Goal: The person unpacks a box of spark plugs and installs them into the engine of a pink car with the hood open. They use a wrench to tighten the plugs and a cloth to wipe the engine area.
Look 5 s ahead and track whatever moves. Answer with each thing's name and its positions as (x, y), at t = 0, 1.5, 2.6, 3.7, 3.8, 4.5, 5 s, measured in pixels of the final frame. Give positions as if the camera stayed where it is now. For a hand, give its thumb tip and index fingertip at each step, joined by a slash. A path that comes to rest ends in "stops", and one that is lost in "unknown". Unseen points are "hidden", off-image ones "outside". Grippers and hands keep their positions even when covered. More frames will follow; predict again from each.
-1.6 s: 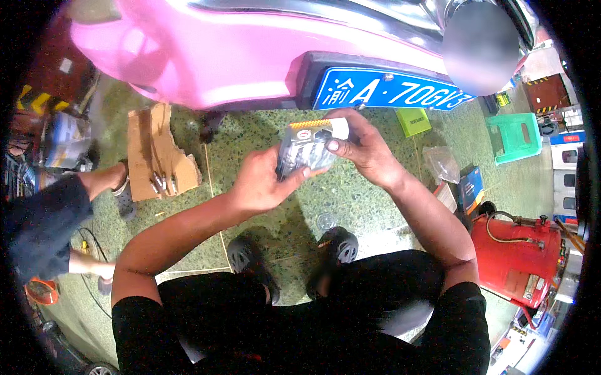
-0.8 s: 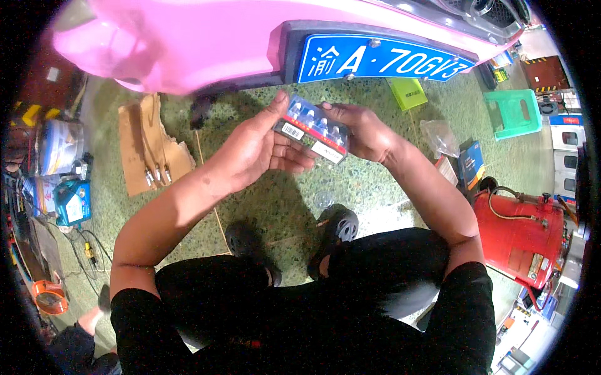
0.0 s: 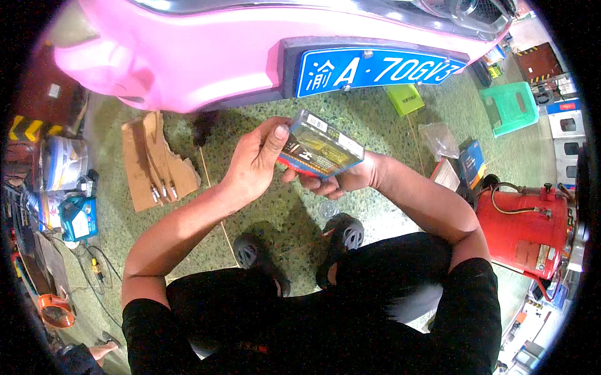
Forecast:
clear plastic spark plug box: (320, 146) (310, 134) (330, 160) (298, 146) (297, 144) (299, 135) (297, 135)
bunch of new spark plugs: hidden hidden hidden (290, 160) (289, 157) (295, 144) (295, 143)
left hand: (284, 128)/(296, 128) (271, 135)/(283, 102) (315, 160)/(313, 120) (283, 115)/(282, 105) (282, 116)/(281, 104) (281, 124)/(277, 102) (286, 128)/(281, 103)
right hand: (309, 146)/(288, 180) (331, 125)/(313, 110) (324, 122)/(296, 145) (337, 110)/(315, 112) (330, 138)/(314, 114) (322, 151)/(317, 113) (327, 146)/(318, 113)

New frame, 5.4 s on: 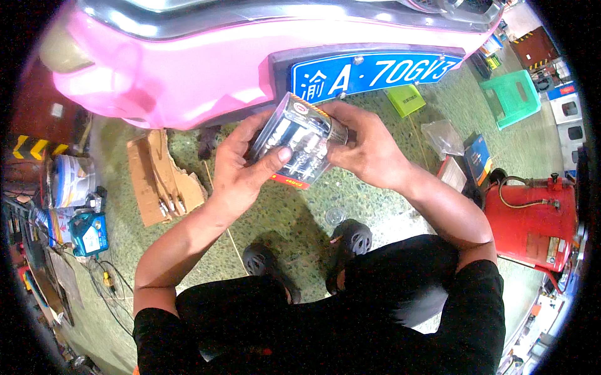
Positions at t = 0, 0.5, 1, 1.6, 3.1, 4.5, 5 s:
clear plastic spark plug box: (294, 142) (296, 134) (296, 137) (312, 131) (304, 139) (321, 151) (315, 156)
bunch of new spark plugs: (295, 148) (294, 140) (294, 141) (309, 130) (303, 136) hidden hidden
left hand: (290, 151)/(280, 115) (278, 149)/(273, 114) (277, 147)/(275, 114) (267, 129)/(284, 113) (280, 131)/(293, 139) (304, 158)/(299, 133) (301, 161)/(286, 132)
right hand: (323, 151)/(313, 120) (332, 150)/(317, 112) (330, 153)/(318, 115) (335, 111)/(323, 103) (320, 120)/(319, 140) (324, 139)/(315, 112) (322, 152)/(313, 121)

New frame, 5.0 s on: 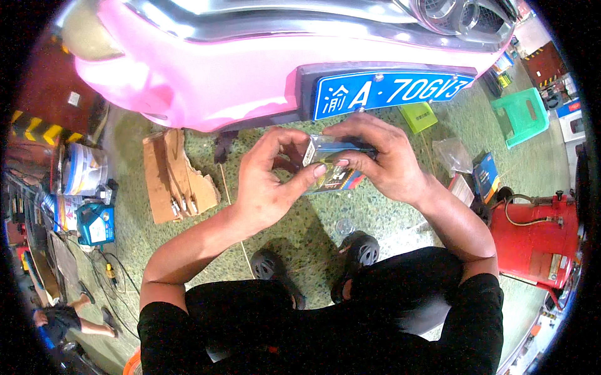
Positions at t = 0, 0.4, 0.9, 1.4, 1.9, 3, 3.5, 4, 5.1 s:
clear plastic spark plug box: (332, 166) (329, 175) (323, 188) (314, 186) (313, 184) (309, 173) (304, 164) (299, 155) (315, 167)
left hand: (319, 169)/(307, 142) (299, 144)/(332, 143) (291, 143)/(343, 156) (296, 148)/(331, 150) (296, 146)/(333, 148) (286, 133)/(320, 129) (272, 127)/(312, 126) (264, 118)/(314, 122) (315, 157)/(334, 151)
right hand: (339, 162)/(333, 133) (338, 159)/(327, 137) (319, 174)/(312, 151) (318, 170)/(303, 149) (316, 174)/(302, 147) (309, 183)/(293, 133) (309, 191)/(302, 119) (320, 187)/(308, 117) (327, 201)/(308, 129)

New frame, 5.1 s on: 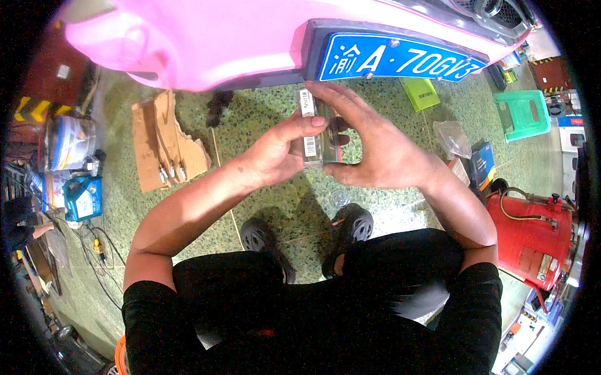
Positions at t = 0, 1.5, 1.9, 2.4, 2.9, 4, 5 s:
clear plastic spark plug box: (318, 128) (323, 143) (317, 137) (327, 151) (332, 136) (319, 129) (330, 156)
bunch of new spark plugs: hidden hidden hidden hidden (314, 142) (307, 131) (309, 145)
small white paper slip: hidden hidden hidden hidden (342, 151) (324, 142) (409, 112)
left hand: (320, 117)/(338, 114) (322, 135)/(326, 110) (324, 143)/(330, 104) (332, 164)/(339, 112) (298, 139)/(335, 109) (293, 95)/(329, 100) (295, 109)/(306, 126)
right hand: (329, 166)/(315, 84) (333, 163)/(296, 101) (335, 164)/(306, 90) (343, 151)/(318, 111) (361, 121)/(340, 80) (342, 145)/(339, 122) (333, 143)/(328, 137)

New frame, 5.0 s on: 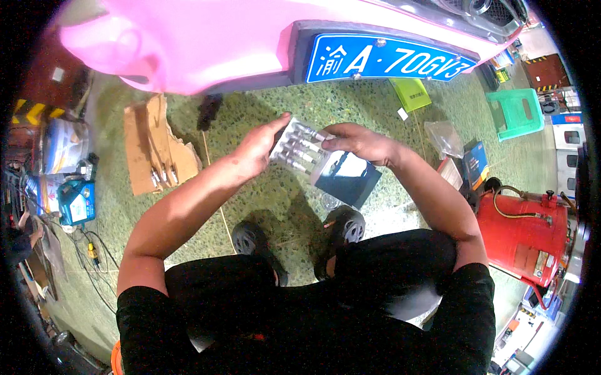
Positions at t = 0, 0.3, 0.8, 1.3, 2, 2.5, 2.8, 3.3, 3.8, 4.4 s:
clear plastic spark plug box: (319, 159) (302, 132) (294, 114) (293, 110) (260, 146) (222, 189) (229, 184) (235, 191) (242, 194) (244, 202)
bunch of new spark plugs: (299, 148) (302, 134) (294, 117) (296, 115) (266, 150) (240, 175) (230, 185) (236, 190) (243, 194) (246, 205)
left hand: (284, 112)/(296, 130) (277, 109)/(302, 121) (273, 95)/(303, 95) (294, 103)/(303, 100) (258, 136)/(271, 138) (227, 181)/(227, 176) (235, 185)/(235, 180) (234, 191)/(231, 188) (238, 189)/(243, 191) (243, 198)/(241, 193)
right hand: (322, 146)/(318, 140) (314, 154)/(321, 133) (309, 145)/(303, 119) (313, 144)/(301, 117) (282, 175)/(259, 160) (244, 197)/(228, 189) (242, 193)/(235, 176) (243, 199)/(239, 183) (252, 202)/(247, 186) (250, 220)/(236, 182)

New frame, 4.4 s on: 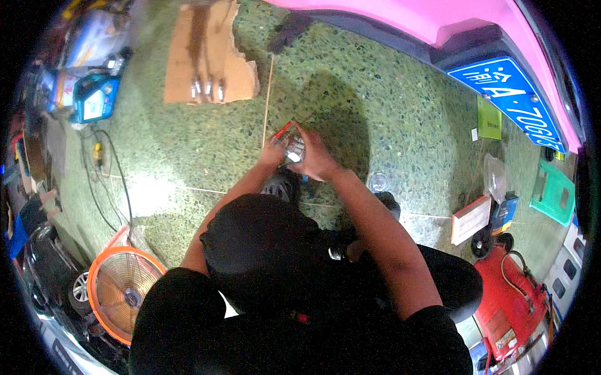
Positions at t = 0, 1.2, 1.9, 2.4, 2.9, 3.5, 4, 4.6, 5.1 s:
bunch of new spark plugs: (294, 150) (276, 97) (304, 78) (303, 82) (298, 37) hidden hidden hidden hidden
single new spark plug: hidden (298, 72) (346, 50) (345, 56) (333, 26) hidden hidden hidden hidden
left hand: (292, 140)/(290, 134) (297, 80)/(297, 65) (346, 58)/outside (342, 65)/outside (312, 26)/outside unknown
right hand: (293, 169)/(295, 123) (301, 87)/(285, 75) (327, 73)/(311, 51) (323, 80)/(314, 54) (320, 46)/(311, 21) unknown

